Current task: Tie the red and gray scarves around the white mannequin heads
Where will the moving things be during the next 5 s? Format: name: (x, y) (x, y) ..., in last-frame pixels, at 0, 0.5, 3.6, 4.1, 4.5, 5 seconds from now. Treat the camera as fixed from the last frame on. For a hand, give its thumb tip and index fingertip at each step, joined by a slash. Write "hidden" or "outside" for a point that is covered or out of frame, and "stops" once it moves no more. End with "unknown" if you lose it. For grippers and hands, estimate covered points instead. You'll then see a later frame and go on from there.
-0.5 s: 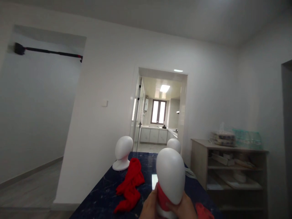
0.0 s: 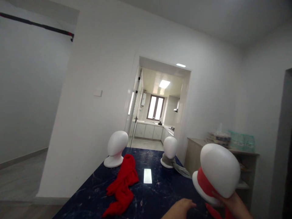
white mannequin head: (218, 173) hidden (181, 163) stops
white mannequin head: (117, 147) (117, 147) (161, 177) (166, 179) stops
red scarf: (206, 186) hidden (211, 190) stops
red scarf: (123, 185) (123, 185) (123, 185) (119, 186) outside (206, 201)
left hand: outside/(195, 201) (125, 182)/(129, 180) (154, 197)/(149, 184) (111, 189)/(112, 188) unknown

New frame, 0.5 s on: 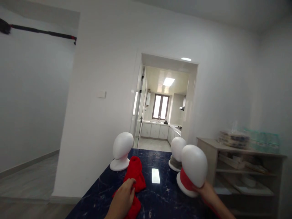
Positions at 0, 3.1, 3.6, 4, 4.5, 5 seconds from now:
white mannequin head: (122, 149) (173, 194) (181, 201) stops
red scarf: (136, 178) (136, 178) (124, 195) outside outside outside
left hand: (132, 189)/(136, 187) (164, 207)/(158, 191) (117, 197)/(119, 195) unknown

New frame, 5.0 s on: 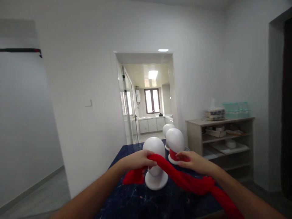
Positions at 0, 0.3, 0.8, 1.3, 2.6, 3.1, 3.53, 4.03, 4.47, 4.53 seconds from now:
red scarf: (178, 176) (164, 175) (160, 196) (170, 199) (149, 196) (152, 192) (157, 195) (161, 197) (165, 178) (174, 167)
left hand: (157, 165)/(158, 165) (156, 187)/(159, 178) (129, 200)/(133, 200) (137, 194)/(140, 191) (145, 185)/(146, 179) (135, 186)/(141, 182) (142, 192)/(142, 183) (153, 171)/(161, 164) (146, 150)/(156, 141) (145, 147)/(152, 139)
right hand: (178, 166)/(175, 160) (163, 174)/(162, 175) (174, 194)/(171, 191) (145, 185)/(141, 190) (154, 176)/(154, 180) (161, 165)/(160, 169) (168, 194)/(170, 197) (159, 206)/(153, 186) (161, 203)/(159, 201) (175, 184)/(174, 184)

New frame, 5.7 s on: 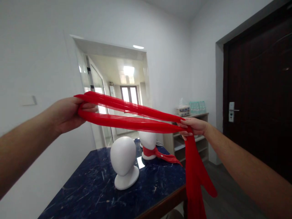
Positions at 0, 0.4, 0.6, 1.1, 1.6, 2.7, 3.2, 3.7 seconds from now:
red scarf: (157, 123) (159, 143) (158, 162) (111, 181) (140, 173) (146, 168) (119, 183) (118, 185)
right hand: (180, 120)/(186, 127) (163, 127)/(169, 134) (147, 142)/(155, 145) (175, 171)/(179, 172) (194, 188)/(197, 192) unknown

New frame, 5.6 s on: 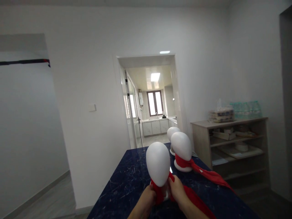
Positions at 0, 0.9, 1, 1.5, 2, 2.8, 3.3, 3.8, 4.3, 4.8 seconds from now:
red scarf: (161, 193) (160, 188) (160, 188) (161, 190) (162, 191) (160, 196) (158, 197) (152, 193) (141, 187) (146, 197)
right hand: (168, 177)/(168, 179) (160, 196)/(157, 190) (155, 197)/(156, 188) (166, 189)/(162, 191) (169, 188)/(166, 188) (171, 189)/(168, 189) (167, 194)/(159, 187) (168, 195)/(160, 184) (169, 195)/(160, 182) (165, 189)/(162, 184)

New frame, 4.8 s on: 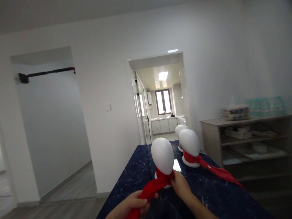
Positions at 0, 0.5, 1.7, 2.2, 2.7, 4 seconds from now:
white mannequin head: (162, 159) (162, 159) hidden (190, 164) (202, 161) (207, 164)
red scarf: (156, 184) (172, 184) (196, 181) (225, 194) (233, 182) (207, 181)
left hand: (147, 201)/(154, 199) (166, 201)/(164, 188) unknown
right hand: (173, 179)/(171, 176) (173, 196)/(172, 192) (259, 207)/(237, 191) (269, 183)/(259, 179) (279, 183)/(274, 184) unknown

